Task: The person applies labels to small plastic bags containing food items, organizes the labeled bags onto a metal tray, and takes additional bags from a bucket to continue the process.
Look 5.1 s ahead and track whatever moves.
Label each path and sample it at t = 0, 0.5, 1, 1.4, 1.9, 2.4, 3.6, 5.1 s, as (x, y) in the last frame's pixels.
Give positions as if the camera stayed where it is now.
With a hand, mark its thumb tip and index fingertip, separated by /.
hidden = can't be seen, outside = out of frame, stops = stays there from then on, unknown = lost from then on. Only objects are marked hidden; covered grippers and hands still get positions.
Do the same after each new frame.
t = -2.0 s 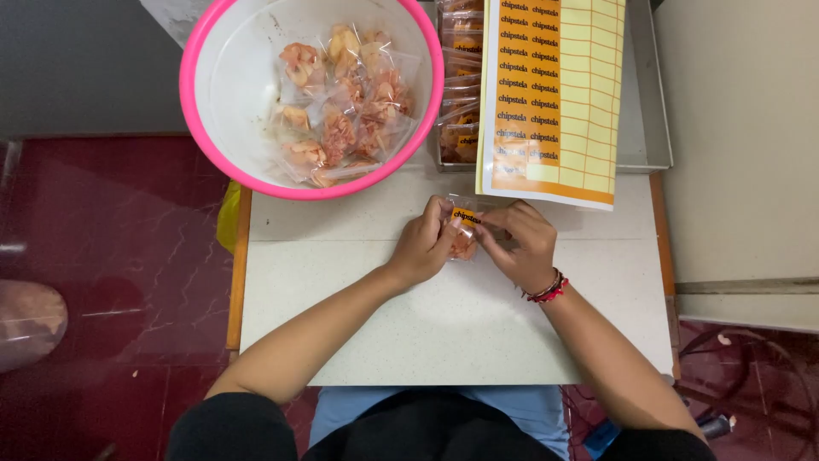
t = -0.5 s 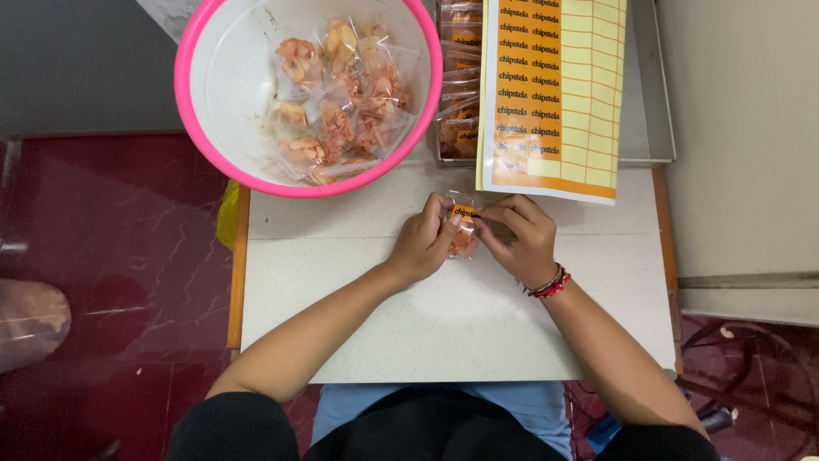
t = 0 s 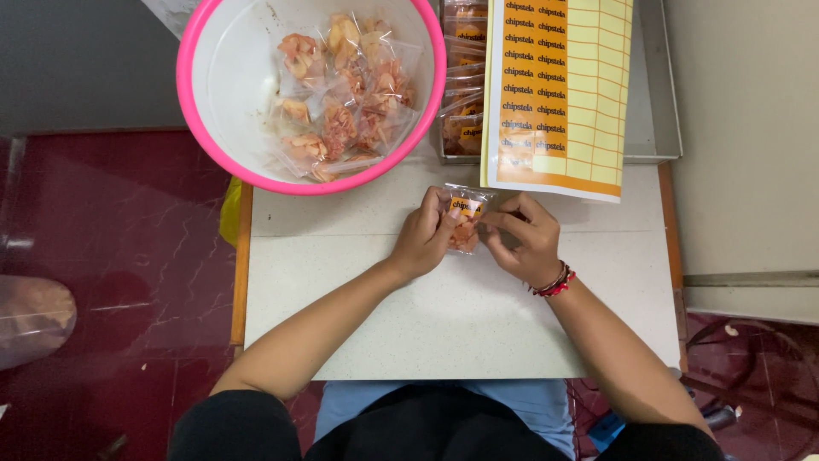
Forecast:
left hand: (456, 209)/(454, 208) (453, 208)/(451, 209) (462, 213)/(454, 207) (470, 231)/(454, 210) (476, 235)/(460, 213) (476, 236)/(463, 210) (472, 226)/(455, 206) (472, 224)/(458, 205)
right hand: (488, 218)/(481, 221) (491, 216)/(482, 219) (487, 217)/(479, 218) (482, 219)/(473, 219) (481, 217)/(474, 211) (477, 224)/(472, 219) (482, 217)/(473, 208) (486, 211)/(494, 198)

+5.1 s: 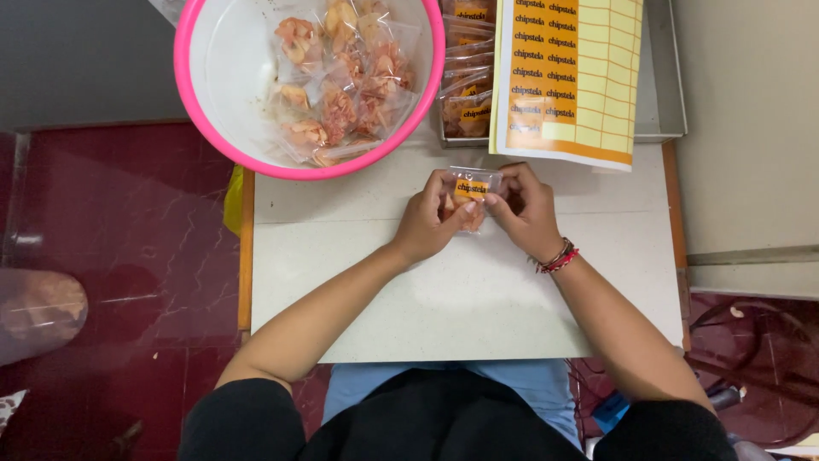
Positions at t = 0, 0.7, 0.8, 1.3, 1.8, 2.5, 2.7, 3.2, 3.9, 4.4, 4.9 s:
small clear bag of orange chips: (470, 202) (474, 209) (475, 209) (473, 215) (473, 215) (472, 223) (471, 221) (466, 224) (474, 221) stops
orange chipstela label: (472, 188) (476, 196) (477, 195) (473, 195) (478, 199) (476, 211) (475, 211) (470, 209) (477, 208) stops
left hand: (473, 206)/(459, 188) (477, 215)/(468, 191) (479, 215)/(469, 193) (473, 201)/(469, 204) (468, 204)/(469, 202) (476, 211)/(474, 197) (469, 207)/(461, 209) (459, 194)/(457, 210) (478, 221)/(465, 207) (478, 220)/(466, 211) (468, 206)/(469, 198)
right hand: (487, 193)/(495, 180) (483, 198)/(490, 196) (482, 197)/(491, 208) (481, 199)/(493, 216) (484, 200)/(499, 204) (481, 207)/(495, 213) (483, 207)/(496, 213) (483, 209)/(495, 220) (487, 205)/(494, 213) (478, 208)/(489, 215) (484, 199)/(487, 209)

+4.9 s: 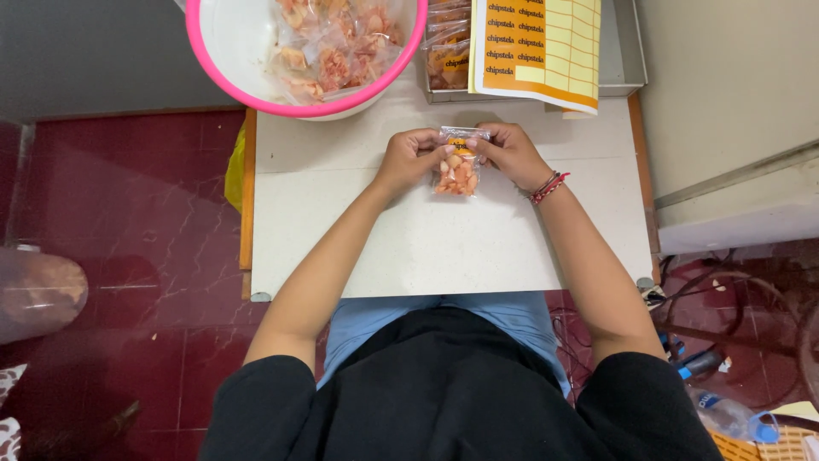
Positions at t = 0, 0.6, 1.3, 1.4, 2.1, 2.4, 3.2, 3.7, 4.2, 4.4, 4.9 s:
small clear bag of orange chips: (458, 163) (457, 163) (454, 161) (454, 161) (453, 165) (452, 164) (493, 186) (515, 228) outside outside outside
yellow sheet of orange labels: (541, 15) (541, 15) (541, 15) (541, 15) (541, 15) (541, 15) (541, 15) (544, 50) (534, 163) (530, 179) (523, 188)
orange chipstela label: (461, 147) (458, 146) (456, 145) (456, 145) (457, 152) (457, 150) (490, 180) (566, 68) outside outside outside
left hand: (452, 149)/(453, 142) (453, 153)/(453, 144) (448, 135)/(445, 148) (444, 134)/(443, 147) (447, 140)/(446, 153) (446, 135)/(446, 153) (461, 80)/(468, 87) (467, 145)/(463, 150) (428, 178)/(418, 185) (422, 175)/(417, 180) (433, 164)/(450, 171)
right hand: (467, 142)/(470, 152) (462, 144)/(466, 150) (463, 148)/(469, 153) (464, 148)/(469, 152) (463, 146)/(466, 147) (465, 145)/(465, 145) (479, 160)/(482, 160) (520, 204)/(511, 212) outside outside outside

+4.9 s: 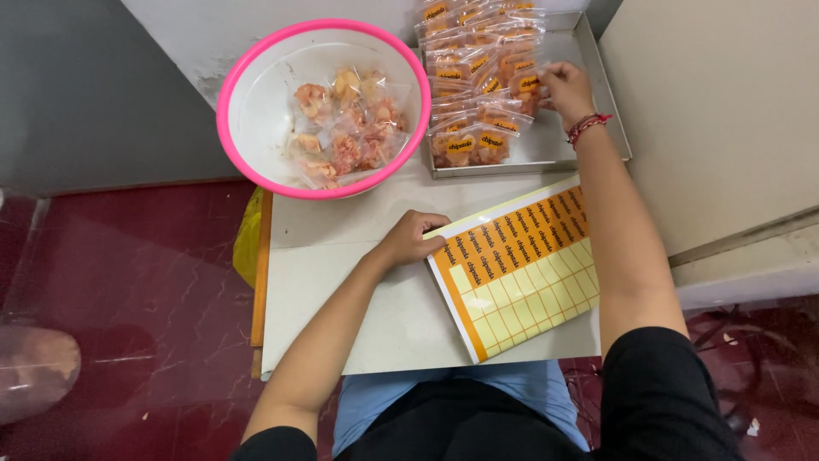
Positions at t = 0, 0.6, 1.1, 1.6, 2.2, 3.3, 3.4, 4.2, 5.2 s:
yellow sheet of orange labels: (531, 266) (529, 260) (527, 253) (524, 244) (548, 245) (510, 151) (512, 151) (505, 161) (515, 157)
orange chipstela label: (449, 255) hidden hidden hidden hidden (441, 213) (443, 212) hidden hidden
left hand: (442, 238)/(457, 243) (455, 237)/(459, 228) (454, 234)/(461, 220) (451, 224)/(456, 212) (458, 237)/(460, 218) (455, 210)/(433, 191) (454, 209)/(427, 182) (480, 228)/(475, 188) (479, 227)/(478, 191)
right hand: (539, 71)/(540, 74) (558, 71)/(558, 72) (569, 155)/(565, 165) (578, 280)/(564, 288) (559, 293)/(575, 258) (519, 207)/(520, 184) (520, 205)/(521, 183) (502, 227)/(502, 193) (473, 223)/(492, 186)

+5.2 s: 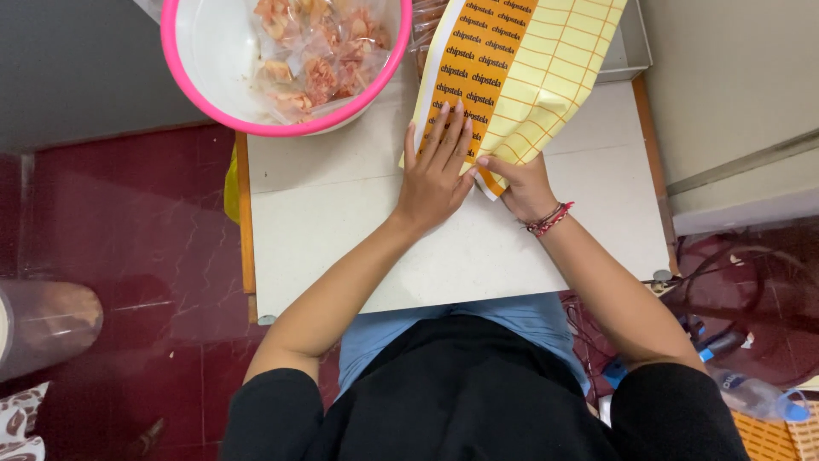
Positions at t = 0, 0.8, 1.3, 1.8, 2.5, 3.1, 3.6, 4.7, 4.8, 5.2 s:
yellow sheet of orange labels: (514, 77) (516, 75) (515, 75) (514, 76) (519, 72) (532, 88) (529, 80) (520, 73) stops
orange chipstela label: hidden hidden (453, 152) (451, 159) (455, 160) (459, 160) (447, 116) hidden hidden outside
left hand: (476, 164)/(474, 122) (468, 161)/(474, 124) (471, 161)/(469, 124) (462, 154)/(455, 156) (415, 136)/(414, 140) (445, 167)/(440, 166) (443, 171)/(435, 152) (423, 140)/(422, 135) stops
right hand: (469, 160)/(491, 115) (469, 160)/(492, 119) (470, 161)/(493, 121) (470, 158)/(494, 116) (530, 132)/(615, 96) (469, 147)/(458, 159) (451, 119)/(453, 124) (325, 4)/outside (316, 2)/outside (276, 9)/outside

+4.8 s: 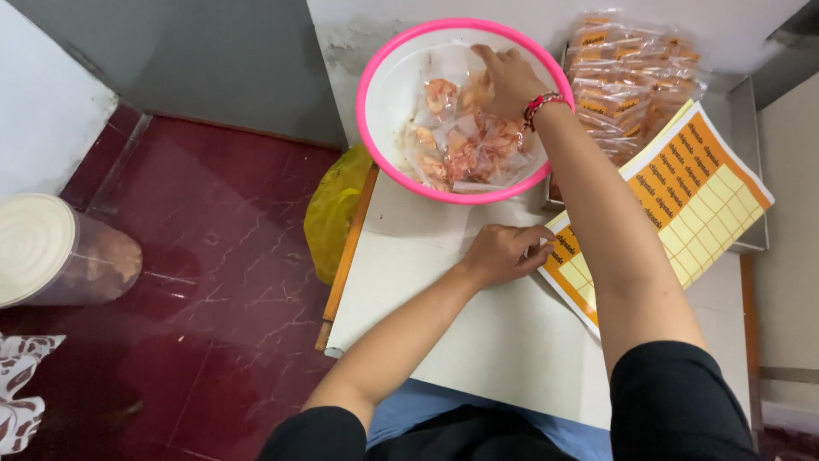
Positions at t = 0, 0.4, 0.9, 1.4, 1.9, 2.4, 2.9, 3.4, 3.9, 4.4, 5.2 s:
orange chipstela label: hidden (439, 43) (446, 42) (467, 28) (491, 14) (481, 34) (471, 55) (461, 75) (482, 59) (509, 39) (635, 211)
small clear bag of orange chips: hidden hidden hidden hidden (469, 95) (506, 110) hidden hidden hidden hidden hidden
small clear bag of reddish chips: hidden hidden hidden hidden hidden hidden hidden (483, 160) (457, 152) (478, 141) (552, 252)
left hand: (548, 245)/(549, 239) (547, 244)/(549, 240) (547, 246)/(547, 240) (544, 248)/(548, 239) (547, 245)/(550, 239) (550, 247)/(551, 240) (547, 244)/(549, 238) (550, 245)/(550, 238) (547, 245)/(549, 236) (545, 244)/(546, 238) (558, 249)/(570, 218)
right hand: (489, 103)/(471, 47) (462, 100)/(445, 53) (466, 86)/(450, 48) (467, 104)/(449, 51) (492, 76)/(490, 26) (549, 90)/(564, 19) (461, 154)/(447, 85) (475, 136)/(464, 80) (438, 172)/(428, 103) (490, 118)/(510, 52) (563, 257)/(638, 218)

